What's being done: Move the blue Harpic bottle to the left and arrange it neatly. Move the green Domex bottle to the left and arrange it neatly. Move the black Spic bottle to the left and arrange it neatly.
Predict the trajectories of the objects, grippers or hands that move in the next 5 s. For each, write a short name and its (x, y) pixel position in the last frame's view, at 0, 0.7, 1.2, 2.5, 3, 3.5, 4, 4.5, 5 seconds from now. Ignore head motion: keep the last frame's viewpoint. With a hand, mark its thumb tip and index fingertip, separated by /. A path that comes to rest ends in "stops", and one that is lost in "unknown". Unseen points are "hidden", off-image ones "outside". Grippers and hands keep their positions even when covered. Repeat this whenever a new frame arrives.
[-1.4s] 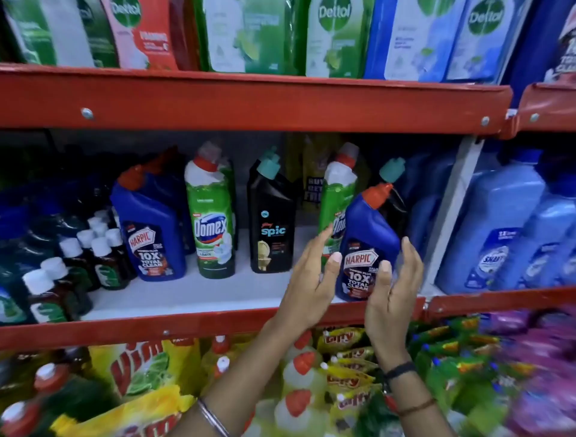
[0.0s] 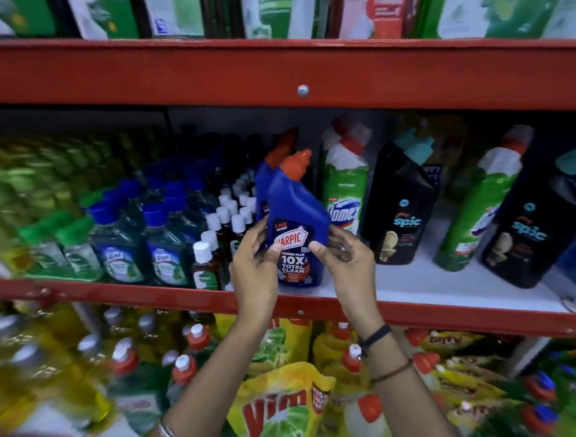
blue Harpic bottle: (296, 225) (272, 228) (316, 229) stops
green Domex bottle: (481, 203) (481, 203) (481, 203) (478, 208) (360, 210) (350, 212) (388, 213) stops
left hand: (277, 244)/(268, 217) (262, 253)/(250, 224) (415, 247)/(412, 221) (442, 241)/(437, 198) (342, 249)/(328, 214) (333, 249)/(323, 215) (431, 254)/(422, 220) (500, 237)/(483, 218) (502, 245)/(496, 227)
right hand: (312, 245)/(320, 225) (291, 254)/(300, 231) (467, 250)/(467, 236) (468, 239)/(487, 224) (360, 244)/(376, 222) (347, 243)/(364, 225) (448, 254)/(453, 235) (526, 256)/(575, 237) (536, 251)/(564, 225)

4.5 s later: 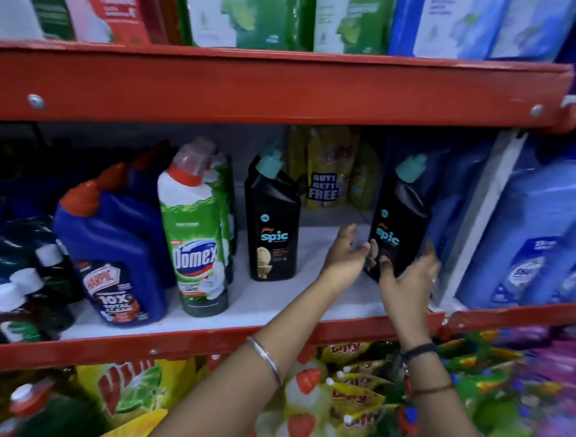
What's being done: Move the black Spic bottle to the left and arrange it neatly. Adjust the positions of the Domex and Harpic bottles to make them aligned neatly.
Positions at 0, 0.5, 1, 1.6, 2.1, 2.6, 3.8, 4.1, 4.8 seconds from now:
blue Harpic bottle: (110, 259) (110, 259) (110, 259) (110, 259) (110, 259) (110, 259) (110, 259) (67, 269) (72, 267)
black Spic bottle: (398, 225) (390, 228) (312, 235) (276, 241) stops
left hand: (365, 245)/(355, 226) (367, 252)/(364, 234) (292, 271)/(283, 240) (260, 277)/(247, 243) (249, 269)/(235, 233) (184, 297)/(192, 258) (63, 311)/(105, 270) (39, 293)/(44, 255) (40, 289)/(52, 255)
right hand: (386, 261)/(424, 240) (393, 255)/(414, 229) (322, 269)/(334, 235) (287, 271)/(297, 237) (315, 262)/(301, 244) (248, 305)/(247, 266) (176, 321)/(184, 292) (101, 307)/(150, 265) (116, 294)/(137, 264)

